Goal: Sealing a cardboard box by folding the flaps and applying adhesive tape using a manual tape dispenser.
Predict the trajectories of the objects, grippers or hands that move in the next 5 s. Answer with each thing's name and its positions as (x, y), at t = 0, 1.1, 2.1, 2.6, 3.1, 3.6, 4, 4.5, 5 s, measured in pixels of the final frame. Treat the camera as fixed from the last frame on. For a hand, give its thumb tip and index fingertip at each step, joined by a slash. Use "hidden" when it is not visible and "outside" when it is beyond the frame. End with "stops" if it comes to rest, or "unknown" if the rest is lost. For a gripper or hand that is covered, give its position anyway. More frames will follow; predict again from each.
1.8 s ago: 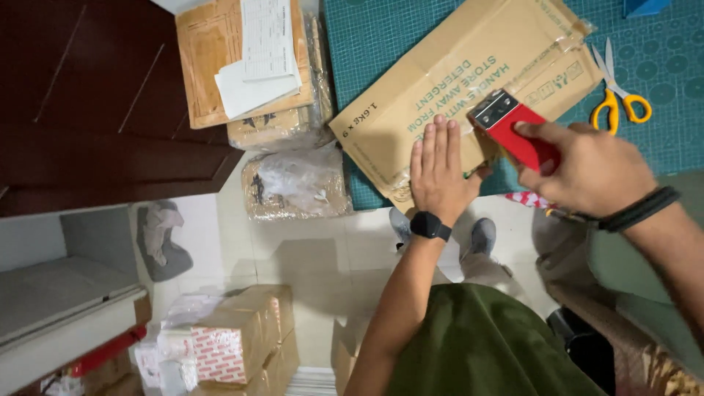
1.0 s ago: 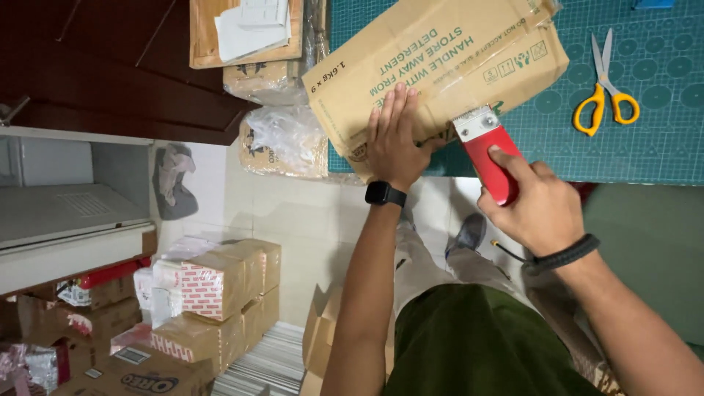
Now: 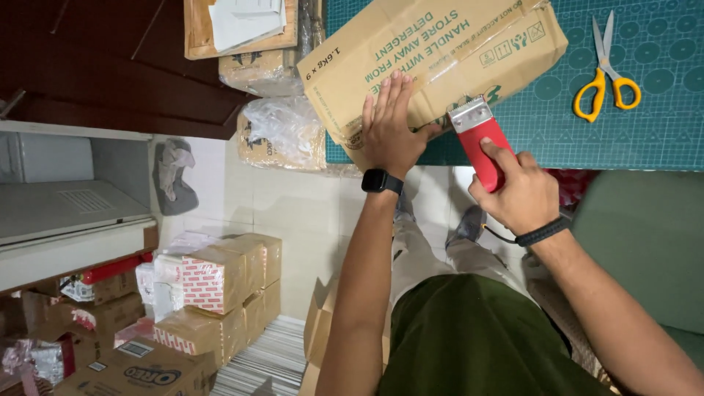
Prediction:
brown cardboard box with green print: (431, 62) (432, 60) (449, 36) (425, 74) (420, 18) (428, 47) (426, 49) (432, 39) (431, 41)
red tape dispenser with clear tape roll: (482, 143) (502, 183) (544, 112) (529, 41) (532, 42) (542, 89) (536, 94) (543, 99) (540, 124)
left hand: (443, 131)/(408, 78) (485, 125)/(498, 114) outside outside (512, 54)/outside (483, 87)/(485, 10) (484, 80)/(481, 14) (493, 46)/(499, 11) (510, 66)/(522, 15)
right hand: (475, 179)/(486, 145) (487, 196)/(506, 177) (526, 165)/(555, 103) (516, 93)/(539, 32) (522, 85)/(540, 34) (528, 126)/(546, 86) (523, 134)/(543, 95) (534, 141)/(548, 91) (537, 158)/(546, 123)

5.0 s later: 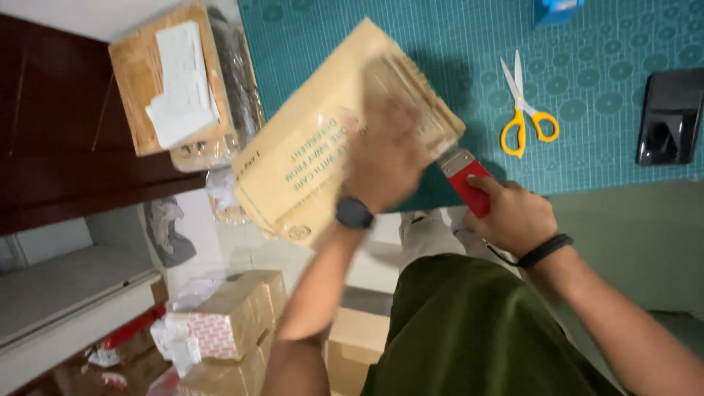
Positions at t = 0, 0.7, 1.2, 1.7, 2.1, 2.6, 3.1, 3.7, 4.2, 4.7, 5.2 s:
brown cardboard box with green print: (347, 137) (344, 132) (342, 142) (342, 142) (342, 142) (365, 151) (351, 137) (354, 137) (350, 138) (336, 143) (365, 170)
red tape dispenser with clear tape roll: (469, 181) (497, 222) (520, 252) (466, 226) (429, 169) (413, 152) (438, 170) (471, 199) (462, 185) (497, 220) (557, 239)
left hand: (423, 147)/(421, 105) (233, 135)/(220, 118) (457, 226)/(458, 177) (408, 151)/(425, 180) (331, 46)/(339, 44) (353, 57)/(318, 24) (396, 32)/(384, 25) (395, 36)/(383, 20) (390, 29)/outside (248, 131)/(275, 139) (295, 227)/(311, 222)
right hand: (471, 216)/(475, 178) (499, 246)/(502, 212) (533, 289)/(530, 252) (470, 270)/(472, 226) (427, 216)/(432, 158) (410, 191)/(418, 144) (442, 208)/(440, 164) (463, 230)/(472, 198) (450, 201)/(470, 189) (493, 243)/(506, 214) (555, 264)/(568, 230)

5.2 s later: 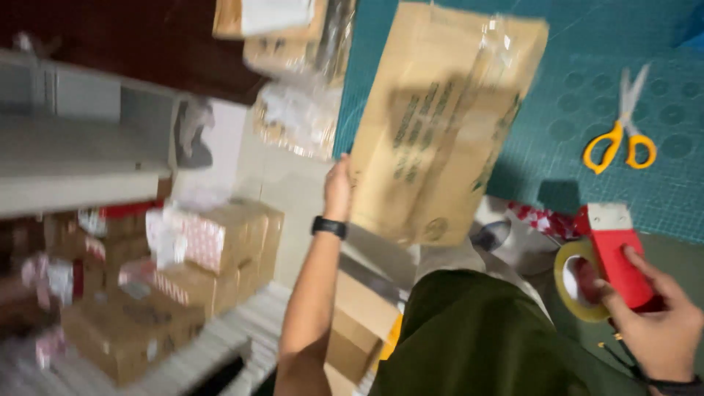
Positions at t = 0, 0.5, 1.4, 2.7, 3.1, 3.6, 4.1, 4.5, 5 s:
brown cardboard box with green print: (442, 123) (446, 113) (446, 113) (411, 127) (431, 98) (387, 124) (399, 132) (403, 125) (408, 127)
red tape dispenser with clear tape roll: (616, 259) (491, 303) (436, 228) (395, 198) (415, 210) (385, 200) (412, 219) (415, 219) (421, 223)
left hand: (344, 156)/(360, 160) (420, 301)/(430, 270) (347, 181)/(349, 179) (527, 128)/(518, 111) (378, 220)/(386, 222) (395, 214)/(371, 213) (375, 220)/(359, 202) (404, 212)/(408, 209) (399, 207)/(402, 206)
right hand: (603, 281)/(632, 253) (518, 341)/(488, 304) (457, 273)/(432, 213) (430, 236)/(401, 228) (428, 247)/(420, 214) (413, 227)/(387, 189) (434, 249)/(410, 210) (438, 246)/(415, 207) (438, 252)/(420, 216)

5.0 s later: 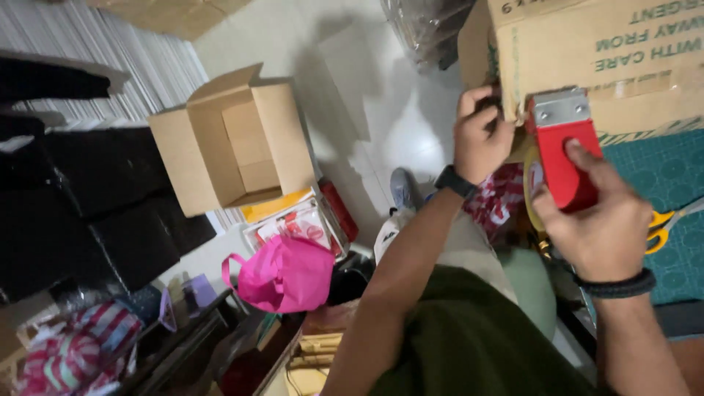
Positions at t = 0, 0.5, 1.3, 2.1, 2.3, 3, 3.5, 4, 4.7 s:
brown cardboard box with green print: (611, 49) (610, 78) (605, 78) (581, 82) (574, 77) (643, 48) (643, 48) (660, 37) (648, 57)
red tape dispenser with clear tape roll: (567, 154) (550, 196) (529, 191) (528, 205) (529, 210) (563, 259) (607, 162) (592, 118) (553, 233)
left hand: (510, 114)/(508, 116) (499, 107)/(500, 121) (642, 73)/(627, 30) (554, 176)/(562, 157) (551, 170)/(558, 151) (548, 195)/(546, 194) outside outside outside
right hand: (547, 192)/(574, 147) (533, 229)/(559, 191) (507, 229)/(534, 195) (513, 217)/(519, 203) (520, 217)/(535, 209) (553, 294)/(574, 258) (577, 209)/(626, 152) (573, 164)/(605, 109) (532, 270)/(554, 237)

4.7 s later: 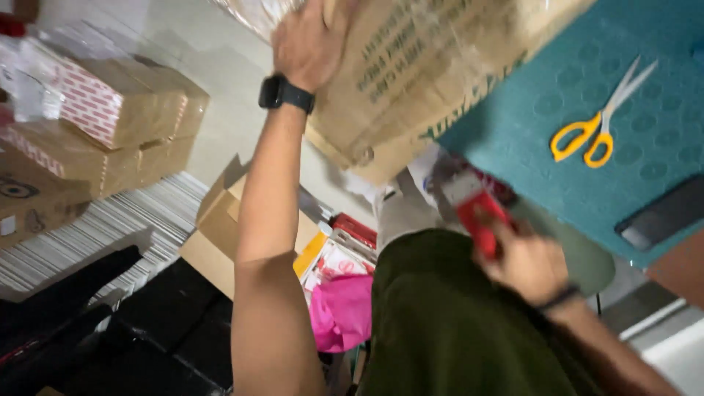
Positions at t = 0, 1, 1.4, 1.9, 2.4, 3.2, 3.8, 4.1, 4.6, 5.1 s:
brown cardboard box with green print: (424, 66) (429, 27) (429, 27) (457, 44) (448, 60) (426, 10) outside outside (442, 47) (451, 48)
red tape dispenser with clear tape roll: (481, 215) (476, 249) (392, 140) (401, 128) (470, 186) (484, 169) (407, 164) (378, 99) (460, 133) (510, 195)
left hand: (351, 3)/outside (432, 200)/(444, 196) (354, 77)/(361, 73) (348, 19)/(329, 11) outside (444, 90)/(448, 42) (348, 109)/(363, 111) (336, 18)/(350, 30) outside outside
right hand: (477, 258)/(485, 217) (489, 283)/(477, 239) (406, 197)/(396, 129) (395, 168)/(400, 113) (466, 224)/(465, 177) (484, 194)/(500, 168) (418, 209)/(407, 162) (381, 152)/(383, 95) (453, 184)/(458, 128) (508, 233)/(515, 191)

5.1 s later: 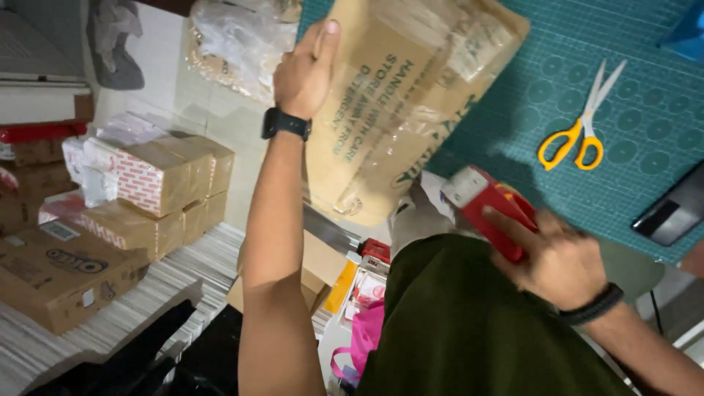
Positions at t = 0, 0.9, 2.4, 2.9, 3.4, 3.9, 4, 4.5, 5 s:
brown cardboard box with green print: (401, 99) (392, 90) (397, 90) (387, 82) (387, 82) (395, 92) (396, 88) (393, 78) (404, 82)
red tape dispenser with clear tape roll: (492, 212) (504, 204) (485, 156) (514, 207) (450, 125) (527, 157) (524, 146) (531, 159) (582, 154)
left hand: (330, 27)/(328, 17) (465, 154)/(465, 135) (317, 20)/outside (458, 174)/(459, 154) (355, 60)/(366, 52) (354, 7)/outside (354, 3)/outside (341, 18)/outside (268, 147)/(286, 128)
right hand: (498, 247)/(493, 209) (511, 241)/(503, 191) (484, 193)/(486, 151) (536, 248)/(520, 195) (468, 179)/(455, 121) (545, 210)/(540, 151) (530, 189)/(525, 135) (537, 185)/(532, 144) (595, 176)/(611, 129)

